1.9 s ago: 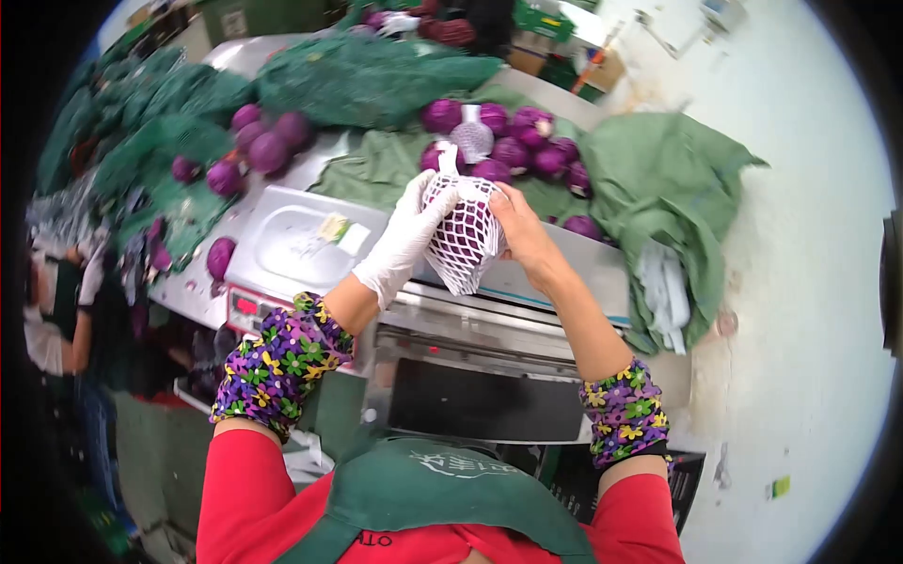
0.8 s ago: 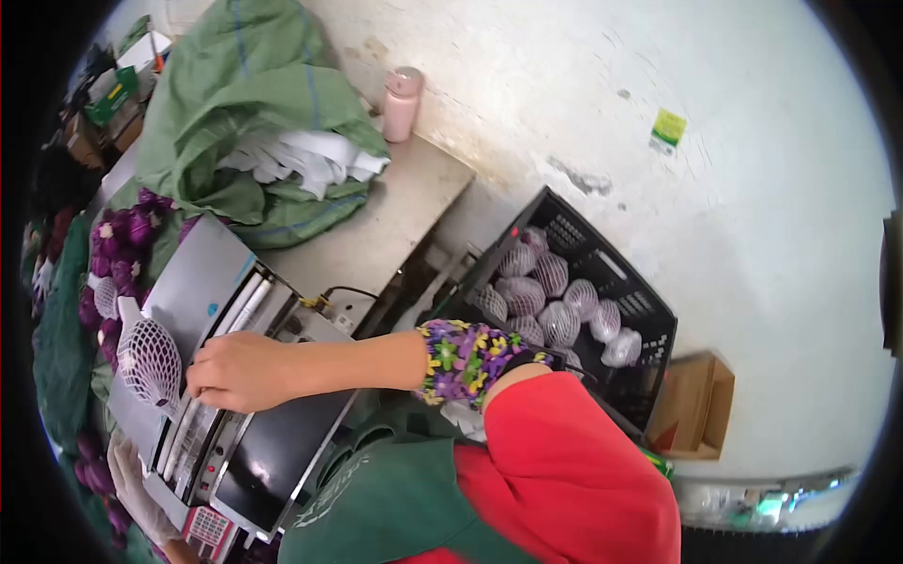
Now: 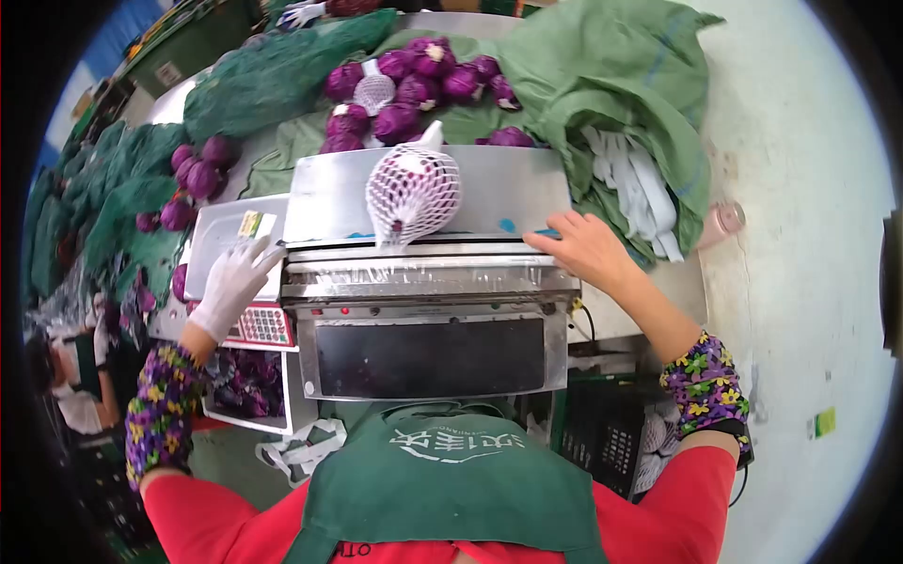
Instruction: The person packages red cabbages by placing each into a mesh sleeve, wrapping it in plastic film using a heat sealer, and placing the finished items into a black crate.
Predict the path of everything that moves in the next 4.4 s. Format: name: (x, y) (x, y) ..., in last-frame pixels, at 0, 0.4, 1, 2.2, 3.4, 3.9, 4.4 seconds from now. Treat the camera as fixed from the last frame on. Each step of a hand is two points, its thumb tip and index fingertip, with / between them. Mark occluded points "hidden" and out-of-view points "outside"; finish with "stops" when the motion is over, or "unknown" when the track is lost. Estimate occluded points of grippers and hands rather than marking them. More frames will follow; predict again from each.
red cabbage in white mesh sleeve: (413, 190) (413, 190) (418, 186) (450, 379) (472, 469) (650, 536) (652, 524)
sheet of clear plastic film: (423, 279) (427, 273) (419, 201) (439, 380) (473, 470) (651, 536) (653, 524)
left hand: (262, 275)/(281, 250) (342, 273)/(362, 261) (391, 212)/(394, 136) (315, 362)/(334, 379) (445, 400)/(489, 416) (580, 447)/(572, 444) (496, 359)/(498, 347)
right hand: (559, 246)/(535, 235) (527, 266)/(518, 265) (466, 173)/(445, 139) (558, 362)/(548, 377) (517, 455)/(500, 418) (668, 545)/(666, 532) (656, 496)/(669, 494)

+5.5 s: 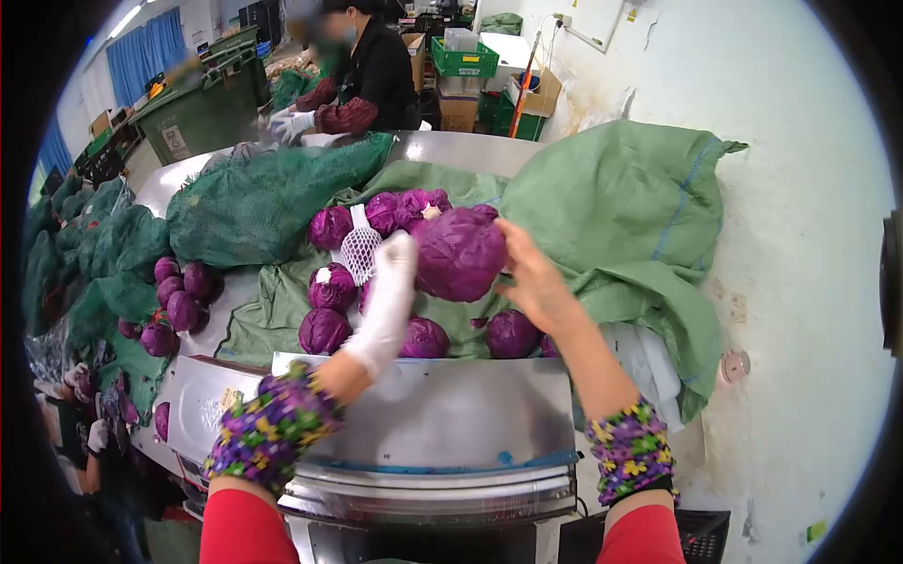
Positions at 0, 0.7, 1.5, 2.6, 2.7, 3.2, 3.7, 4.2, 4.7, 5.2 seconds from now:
red cabbage: (457, 254) (444, 435) (434, 421) (434, 421) (434, 421) outside outside (395, 457) (402, 456) (402, 456)
white foam mesh sleeve: hidden hidden (543, 561) (430, 380) (433, 389) outside outside (393, 455) (401, 460) (401, 460)
sheet of clear plastic film: hidden hidden hidden hidden hidden hidden hidden hidden (403, 507) (396, 546)
left hand: (401, 235)/(397, 243) (459, 464)/(467, 423) (526, 530)/(521, 500) (360, 372)/(346, 364) (383, 399)/(369, 387) (343, 498)/(390, 504) outside/(358, 562) (342, 450)/(352, 399) (276, 484)/(294, 470) (259, 516)/(271, 520)
right hand: (516, 237)/(503, 228) (530, 450)/(529, 427) (563, 563)/(562, 546) (486, 370)/(482, 376) (473, 380)/(463, 386) (484, 558)/(465, 561) outside (423, 396)/(402, 392) (536, 496)/(511, 485) (537, 525)/(540, 526)

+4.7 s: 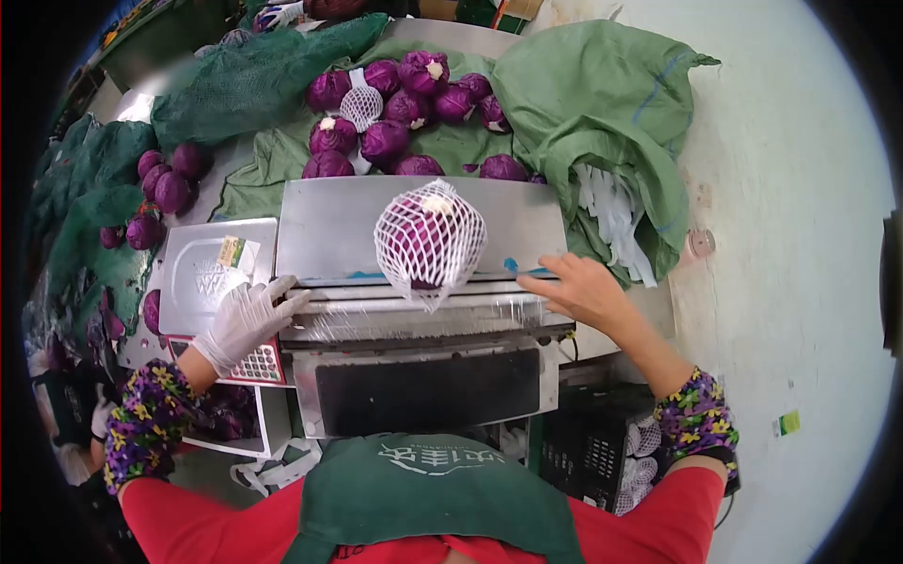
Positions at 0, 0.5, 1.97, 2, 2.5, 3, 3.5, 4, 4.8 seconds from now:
red cabbage: (430, 240) (430, 240) (462, 416) (466, 419) (472, 435) (465, 487) (619, 525) (601, 538) hidden
white foam mesh sleeve: (430, 241) (430, 241) (462, 417) (466, 420) (472, 436) (466, 488) (620, 526) (602, 538) hidden
sheet of clear plastic film: (420, 319) (440, 318) (458, 423) (462, 426) (472, 437) (468, 490) (623, 528) (604, 539) hidden
left hand: (288, 312)/(310, 289) (289, 304)/(301, 313) (342, 424)/(363, 441) (336, 424)/(358, 440) (456, 442)/(463, 431) (425, 425)/(469, 445) (629, 509)/(614, 497) (593, 458)/(581, 452) (409, 153)/(403, 77)
right hand: (547, 295)/(526, 279) (564, 298)/(566, 301) (560, 408)/(548, 422) (565, 405)/(557, 418) (483, 441)/(479, 427) (515, 458)/(479, 451) (650, 526)/(645, 515) (608, 532)/(622, 524) (564, 359)/(559, 357)

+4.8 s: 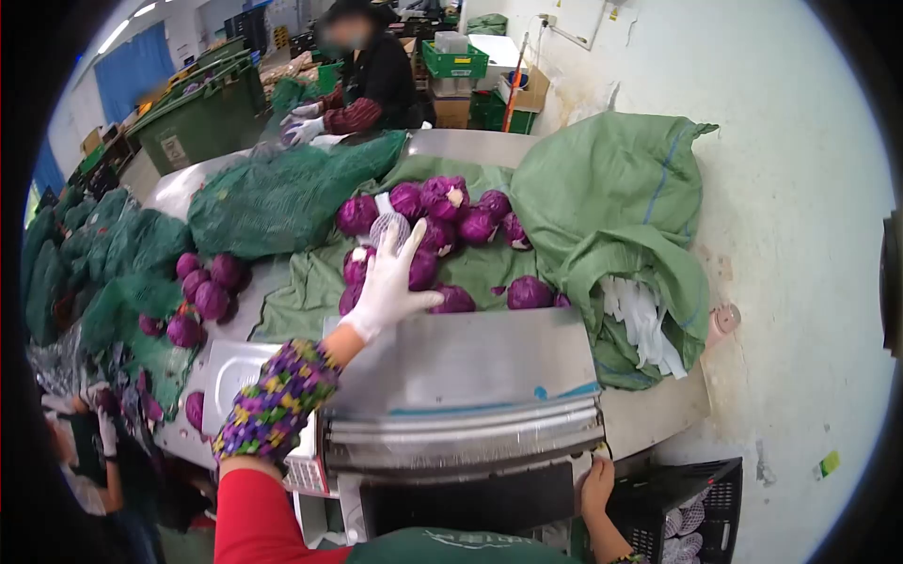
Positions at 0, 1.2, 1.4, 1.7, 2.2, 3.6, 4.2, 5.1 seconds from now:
red cabbage: (446, 197) (255, 382) (258, 386) (251, 400) (251, 400) (270, 467) (445, 546) (481, 371)
white foam mesh sleeve: hidden hidden (639, 307) (670, 303) (539, 498) (271, 453) (439, 534) (483, 369)
left hand: (437, 299)/(424, 225) (265, 376)/(233, 347) (248, 379)/(219, 368) (283, 458)/(276, 446) (431, 516)/(425, 499) (217, 448)/(236, 440) (358, 502)/(376, 501) (434, 354)/(429, 335)
right hand: (598, 463)/(593, 461) (638, 349)/(638, 338) (647, 323)/(649, 308) (675, 302)/(680, 289) (455, 487)/(447, 489) (268, 434)/(260, 426) (422, 538)/(400, 525) (505, 325)/(494, 308)

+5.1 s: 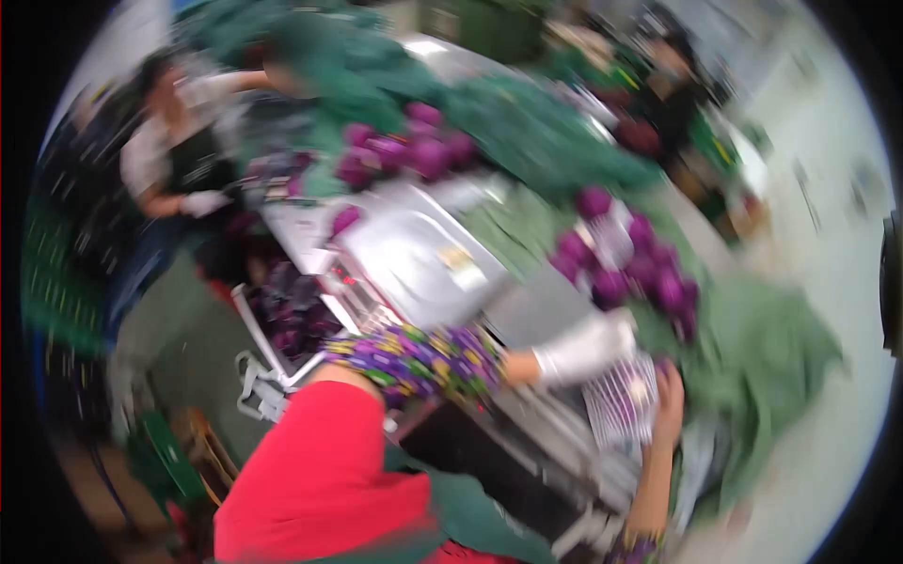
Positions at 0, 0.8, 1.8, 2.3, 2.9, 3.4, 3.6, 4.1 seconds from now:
red cabbage: (622, 399) (611, 398) (624, 393) (523, 504) (522, 516) (474, 534) outside outside
white foam mesh sleeve: (622, 399) (610, 399) (624, 393) (523, 504) (522, 516) (473, 534) outside outside
sheet of clear plastic film: hidden (559, 446) (618, 400) (522, 504) (519, 517) (475, 535) outside outside
left hand: (629, 362)/(633, 346) (493, 367)/(531, 371) (618, 397)/(626, 362) (543, 484)/(534, 493) (471, 462)/(471, 480) (466, 521)/(478, 524) (486, 542)/(495, 547) outside
right hand: (665, 383)/(663, 365) (634, 492)/(625, 481) (613, 402)/(621, 379) (536, 518)/(520, 511) (576, 551)/(558, 549) (495, 535)/(490, 524) (536, 546)/(536, 547) outside/(472, 557)

